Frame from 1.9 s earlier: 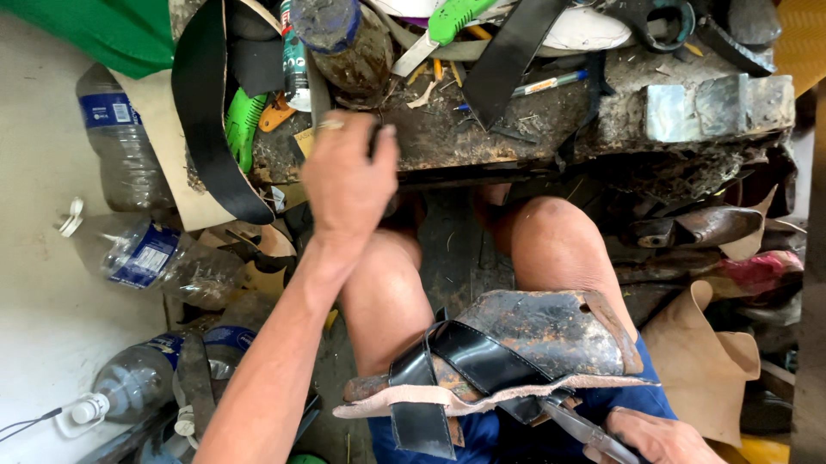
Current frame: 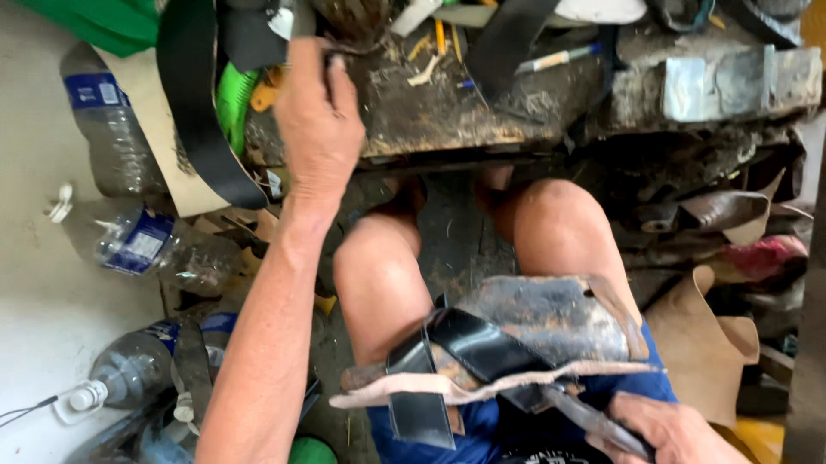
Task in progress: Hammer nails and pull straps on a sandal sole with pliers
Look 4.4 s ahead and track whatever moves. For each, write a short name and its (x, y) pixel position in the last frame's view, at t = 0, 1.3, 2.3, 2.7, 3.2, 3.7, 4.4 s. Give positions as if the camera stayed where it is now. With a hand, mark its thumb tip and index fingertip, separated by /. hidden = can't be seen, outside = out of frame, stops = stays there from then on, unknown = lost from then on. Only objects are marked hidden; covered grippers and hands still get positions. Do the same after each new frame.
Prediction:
black-strapped sandal on a shoe last: (497, 356) (487, 322) (475, 313) (484, 319) (492, 326) stops
metal lasting pliers: (591, 418) (576, 401) (567, 397) (574, 404) outside outside outside
left hand: (333, 64)/(333, 59) (518, 414)/(519, 402) (510, 409)/(506, 374) (513, 407)/(515, 377) (502, 400)/(500, 383) (503, 400)/(498, 383) (506, 414)/(488, 364)
right hand: (590, 439)/(636, 443) (582, 432)/(629, 461) (573, 422)/(610, 449) (576, 432)/(623, 457) outside outside/(603, 432) outside

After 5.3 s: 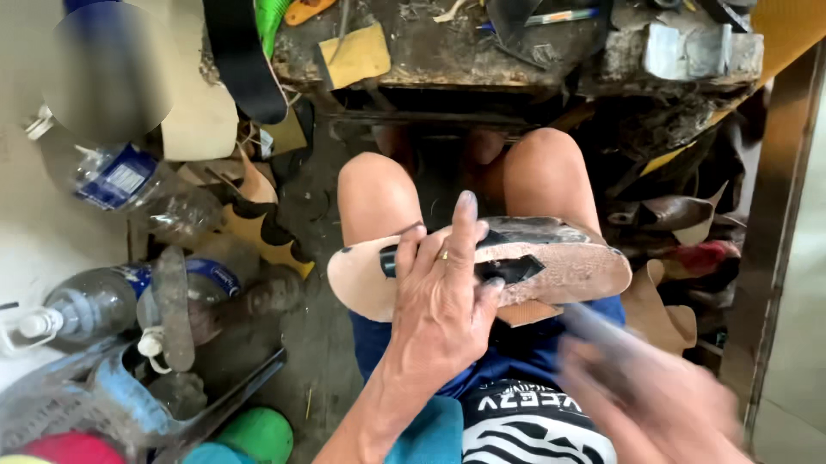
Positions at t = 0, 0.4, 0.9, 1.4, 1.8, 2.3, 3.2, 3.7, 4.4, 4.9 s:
metal lasting pliers: (613, 348) (684, 383) (550, 306) (738, 299) (695, 315) (594, 298) (570, 310) (563, 304) (549, 308) (547, 305)
left hand: (487, 285)/(461, 204) (483, 291)/(465, 212) (489, 287)/(472, 211) (482, 290)/(465, 216) (482, 293)/(464, 223) (480, 309)/(463, 235) (490, 255)/(479, 235) (476, 233)/(475, 223) (470, 265)/(481, 231) (463, 262)/(473, 221)
right hand: (617, 351)/(549, 346) (600, 387)/(556, 357) (546, 342)/(559, 356) (627, 359)/(605, 360) (607, 346)/(591, 362) (572, 349)/(574, 370) (557, 350)/(579, 372) (557, 355)/(555, 370) (544, 357)/(576, 382) (536, 337)/(583, 354)

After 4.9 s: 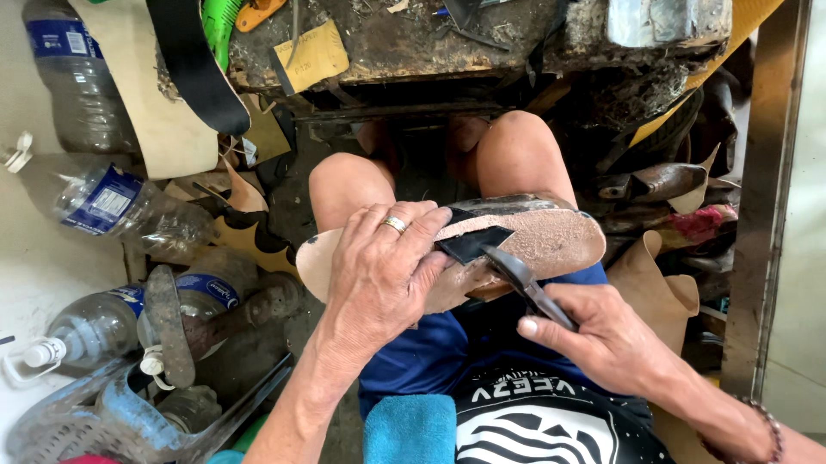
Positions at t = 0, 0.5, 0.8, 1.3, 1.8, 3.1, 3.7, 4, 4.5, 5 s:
black-strapped sandal on a shoe last: (453, 250) (447, 235) (456, 245) (464, 257) (466, 262) (453, 263) (451, 268) stops
metal lasting pliers: (532, 289) (520, 279) (528, 284) (540, 315) (538, 323) (540, 317) (534, 300) (522, 289) (711, 298) (684, 343)
left hand: (440, 254)/(445, 211) (432, 243)/(438, 201) (440, 251)/(447, 210) (454, 281)/(459, 228) (462, 250)/(466, 233) (462, 266)/(452, 252) (455, 273)/(448, 255) (455, 277)/(449, 252) (451, 277)/(439, 246) (452, 278)/(442, 253)
right hand: (523, 322)/(571, 335) (515, 305)/(558, 312) (524, 320)/(572, 331) (539, 352)/(584, 370) (541, 358)/(580, 371) (538, 349)/(578, 368) (525, 346)/(557, 363) (512, 330)/(572, 354) (614, 351)/(592, 373) (549, 335)/(521, 343)

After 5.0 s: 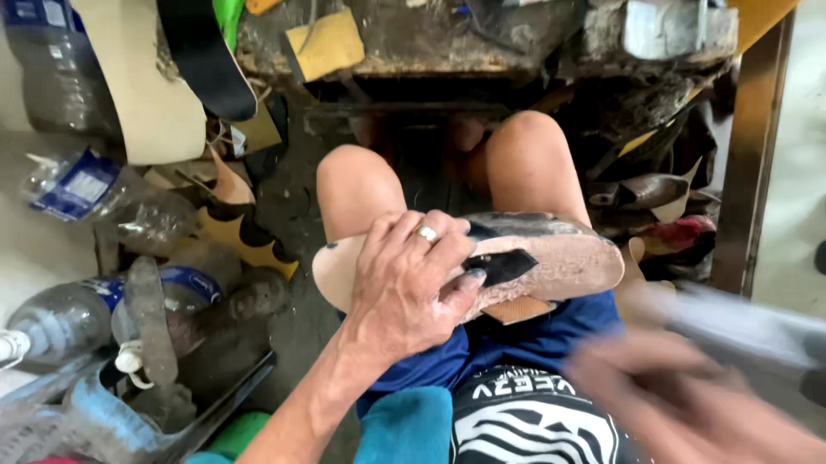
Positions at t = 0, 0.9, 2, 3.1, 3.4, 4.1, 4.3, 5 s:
metal lasting pliers: (716, 342) (523, 292) (563, 285) (540, 301) (531, 297) (549, 284) (540, 276) (658, 287)
left hand: (471, 273)/(463, 248) (467, 285)/(461, 253) (480, 240)/(469, 239) (468, 274)/(461, 233) (467, 272)/(459, 235) (467, 276)/(467, 255) (459, 270)/(459, 253) (490, 250)/(483, 212)
right hand: (578, 332)/(545, 340) (521, 324)/(507, 326) (556, 322)/(558, 353) (575, 348)/(563, 383) (569, 342)/(567, 374) (570, 334)/(614, 342) (579, 317)/(615, 302) (679, 292)/(677, 271)

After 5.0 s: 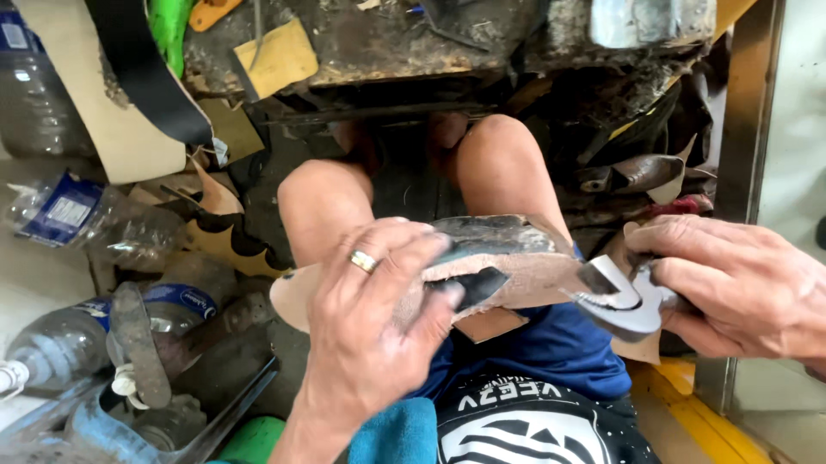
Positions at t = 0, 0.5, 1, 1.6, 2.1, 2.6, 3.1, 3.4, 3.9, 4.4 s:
metal lasting pliers: (641, 300) (624, 319) (612, 318) (534, 113) (428, 13) (510, 17) (512, 32) (510, 30) (495, 28) (485, 36)
left hand: (455, 286)/(447, 244) (554, 327)/(562, 317) (517, 336)/(523, 335) (343, 254)/(350, 237) (256, 65)/(263, 58) (338, 10)/outside (356, 12)/outside outside (347, 2)/outside outside
right hand: (661, 307)/(661, 281) (644, 326)/(659, 292) (644, 315)/(657, 284) (546, 161)/(589, 139) (422, 48)/(482, 63) (482, 70)/(470, 72) (482, 81)/(473, 92) (483, 80)/(470, 85) (468, 74)/(461, 86) (465, 78)/(463, 96)

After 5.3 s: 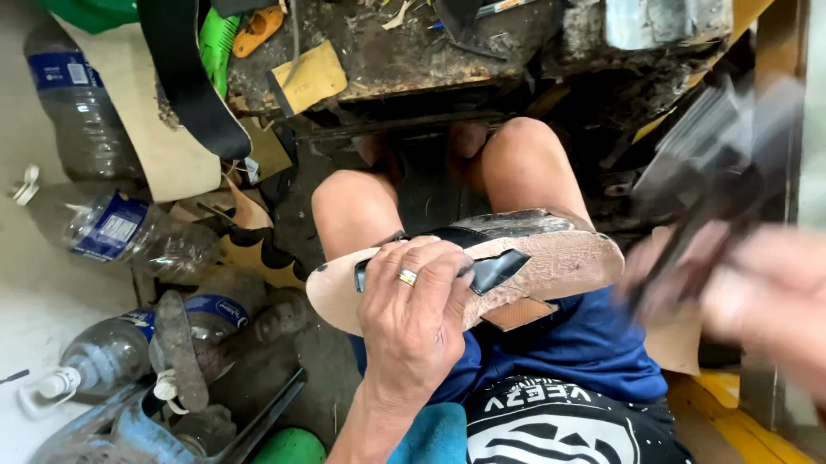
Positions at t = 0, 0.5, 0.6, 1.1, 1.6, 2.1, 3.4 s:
black-strapped sandal on a shoe last: (467, 271) (471, 269) (470, 270) (464, 264) (458, 255) (471, 280) (468, 278)
metal lasting pliers: (710, 200) (568, 324) (565, 320) (550, 301) (542, 295) (559, 334) (553, 330)
left hand: (463, 270)/(465, 260) (476, 277)/(477, 266) (476, 280)/(477, 266) (457, 263)/(464, 255) (454, 257)/(459, 247) (493, 297)/(494, 285) (486, 286)/(480, 271)
right hand: (688, 290)/(636, 306) (574, 373)/(623, 387) (567, 365)/(631, 377) (548, 338)/(606, 348) (548, 321)/(583, 333) (567, 361)/(614, 384) (561, 363)/(605, 385)

